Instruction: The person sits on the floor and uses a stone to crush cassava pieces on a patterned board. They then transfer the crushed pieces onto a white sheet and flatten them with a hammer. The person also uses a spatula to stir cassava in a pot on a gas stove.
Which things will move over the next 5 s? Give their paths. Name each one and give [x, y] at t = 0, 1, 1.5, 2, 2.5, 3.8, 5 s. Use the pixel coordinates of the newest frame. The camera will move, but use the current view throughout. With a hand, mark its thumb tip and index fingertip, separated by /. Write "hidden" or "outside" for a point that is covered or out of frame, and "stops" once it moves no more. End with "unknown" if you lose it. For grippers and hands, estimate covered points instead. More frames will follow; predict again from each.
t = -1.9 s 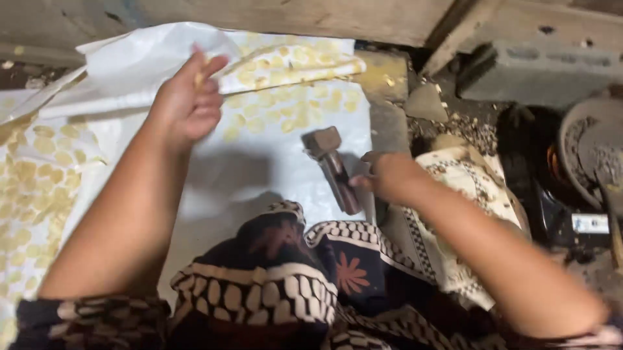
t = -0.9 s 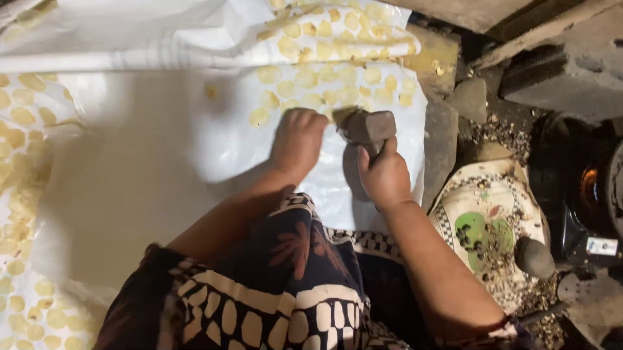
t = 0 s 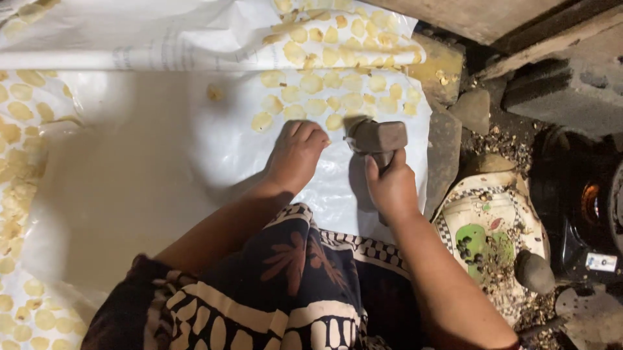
metal hammer with brown handle: [380, 142] [395, 119] [369, 145] [374, 135] [395, 123] [343, 125] [313, 128]
left hand: [329, 144]/[326, 143] [315, 151]/[315, 141] [315, 151]/[314, 146] [313, 148]/[311, 137] [316, 146]/[317, 134] [284, 144]/[283, 141] [269, 144]/[266, 141]
right hand: [367, 157]/[385, 161] [375, 139]/[398, 136] [356, 159]/[380, 155] [371, 149]/[380, 152] [377, 140]/[387, 152] [336, 150]/[360, 138] [313, 150]/[336, 139]

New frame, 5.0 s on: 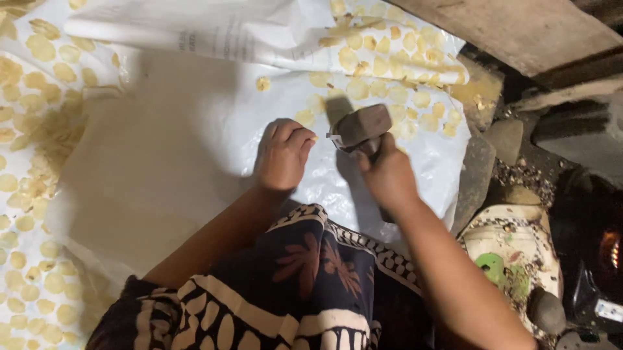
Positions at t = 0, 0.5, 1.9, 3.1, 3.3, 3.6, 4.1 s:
metal hammer with brown handle: [363, 132] [358, 126] [461, 88] [400, 211] [405, 212] [408, 215] [429, 184]
left hand: [312, 141]/[310, 137] [307, 138]/[302, 136] [304, 150]/[301, 146] [280, 156]/[280, 155] [313, 176]/[313, 175] [348, 171]/[349, 167] [345, 159]/[348, 133]
right hand: [357, 154]/[380, 146] [363, 150]/[372, 140] [391, 132]/[379, 174] [387, 231]/[409, 231] [394, 229]/[415, 228] [397, 230]/[415, 224] [413, 202]/[419, 215]

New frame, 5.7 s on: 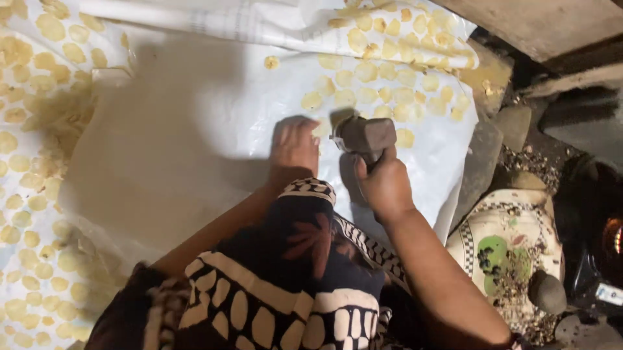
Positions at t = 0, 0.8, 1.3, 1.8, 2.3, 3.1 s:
metal hammer with brown handle: [367, 139] [402, 121] [349, 150] [345, 141] [346, 145] [335, 153]
left hand: [324, 144]/[325, 127] [329, 151]/[324, 145] [302, 136]/[298, 137] [297, 143]/[296, 141] [299, 141]/[299, 127] [272, 135]/[277, 119]
right hand: [360, 162]/[379, 160] [386, 149]/[396, 159] [340, 174]/[363, 169] [336, 164]/[360, 158] [341, 171]/[360, 161] [335, 176]/[353, 171]

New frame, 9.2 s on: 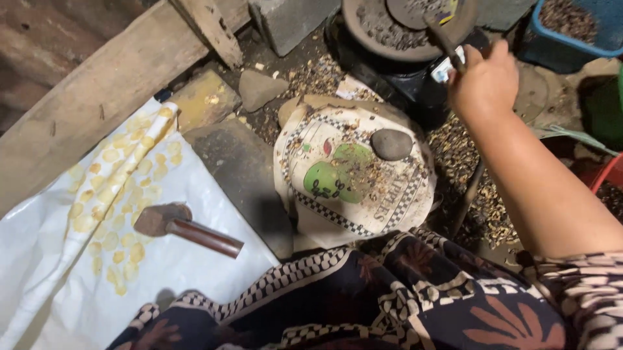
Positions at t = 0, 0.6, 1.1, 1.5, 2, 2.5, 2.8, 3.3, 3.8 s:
round grey stone: [391, 144] [391, 144] [383, 144] [359, 163] [357, 165] [341, 170] [351, 157] [344, 165] [341, 162]
spatula with wooden handle: [438, 35] [454, 56] stops
left hand: outside/[139, 326] [348, 204]/[345, 171] [342, 182]/[340, 176] [343, 182]/[337, 168] [336, 175]/[334, 171] [328, 181]/[326, 169] [330, 175]/[330, 169] [336, 179]/[327, 165] [326, 173]/[325, 167]
right hand: [453, 74]/[467, 58] [356, 194]/[356, 185] [379, 161]/[377, 134] [359, 175]/[362, 148] [357, 180]/[359, 158] [341, 184]/[337, 161] [351, 173]/[353, 152] [339, 175]/[343, 150] [342, 179]/[345, 159]

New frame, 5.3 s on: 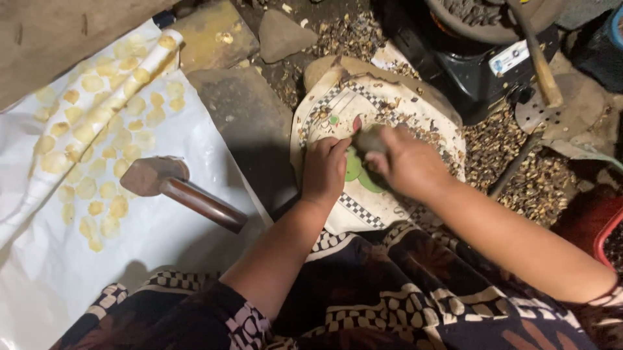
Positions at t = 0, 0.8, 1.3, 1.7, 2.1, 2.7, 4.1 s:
round grey stone: [370, 142] [358, 150] [367, 134] [358, 135] [357, 130] [338, 143] [345, 130]
left hand: [345, 153]/[350, 140] [341, 152]/[342, 143] [347, 151]/[346, 129] [325, 165]/[327, 160] [332, 163]/[333, 158] [327, 157]/[320, 133] [341, 155]/[335, 143]
right hand: [370, 161]/[374, 134] [358, 169]/[360, 142] [370, 154]/[377, 134] [362, 152]/[366, 125] [357, 147]/[361, 127] [342, 163]/[342, 138] [355, 149]/[352, 126]

